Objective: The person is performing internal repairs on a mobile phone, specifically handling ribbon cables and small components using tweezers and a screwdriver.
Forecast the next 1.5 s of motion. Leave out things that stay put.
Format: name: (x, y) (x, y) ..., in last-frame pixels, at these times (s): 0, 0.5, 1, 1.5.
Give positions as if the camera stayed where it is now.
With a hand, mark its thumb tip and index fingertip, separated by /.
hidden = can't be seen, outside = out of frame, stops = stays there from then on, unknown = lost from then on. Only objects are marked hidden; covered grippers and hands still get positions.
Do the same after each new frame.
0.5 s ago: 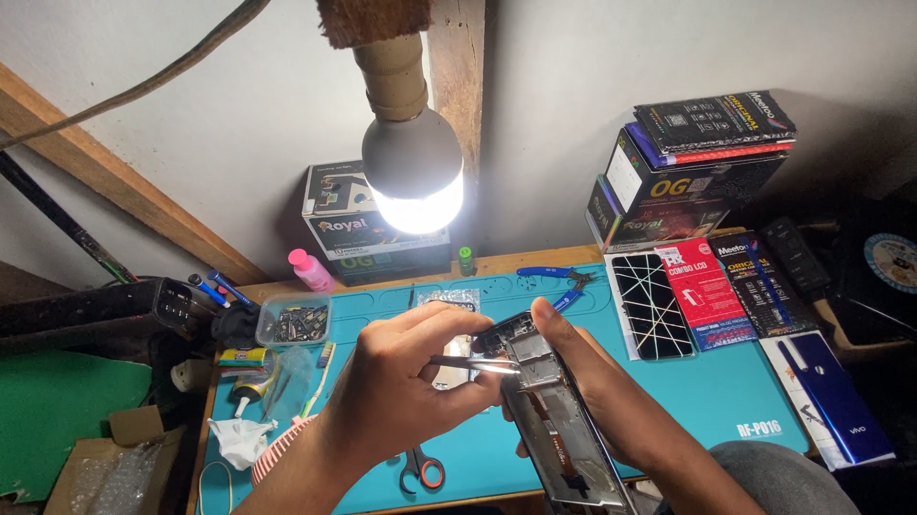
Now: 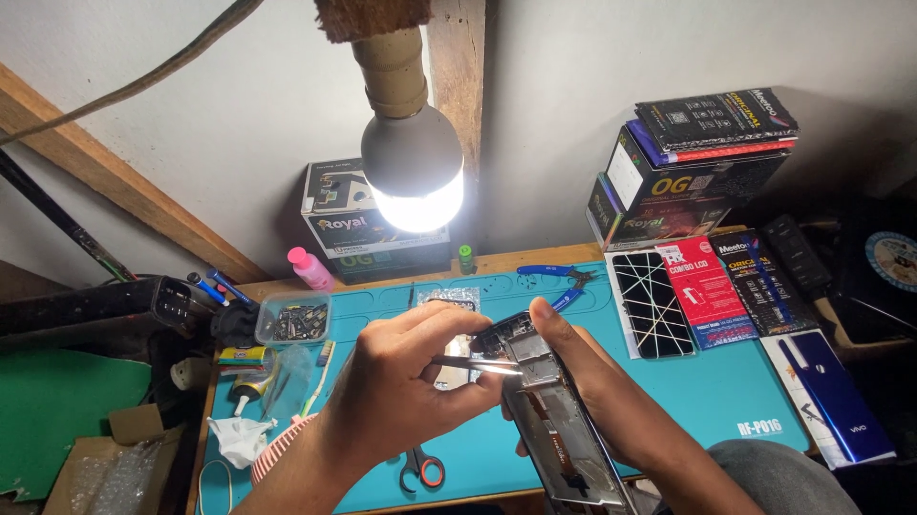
metal tweezers: (468, 363) (475, 373) (488, 388) (482, 385)
left hand: (491, 368)/(485, 331) (502, 367)/(484, 337) (510, 364)/(491, 330) (512, 369)/(493, 314)
right hand: (535, 299)/(502, 386) (532, 307)/(501, 370) (538, 307)/(486, 348) (546, 299)/(509, 340)

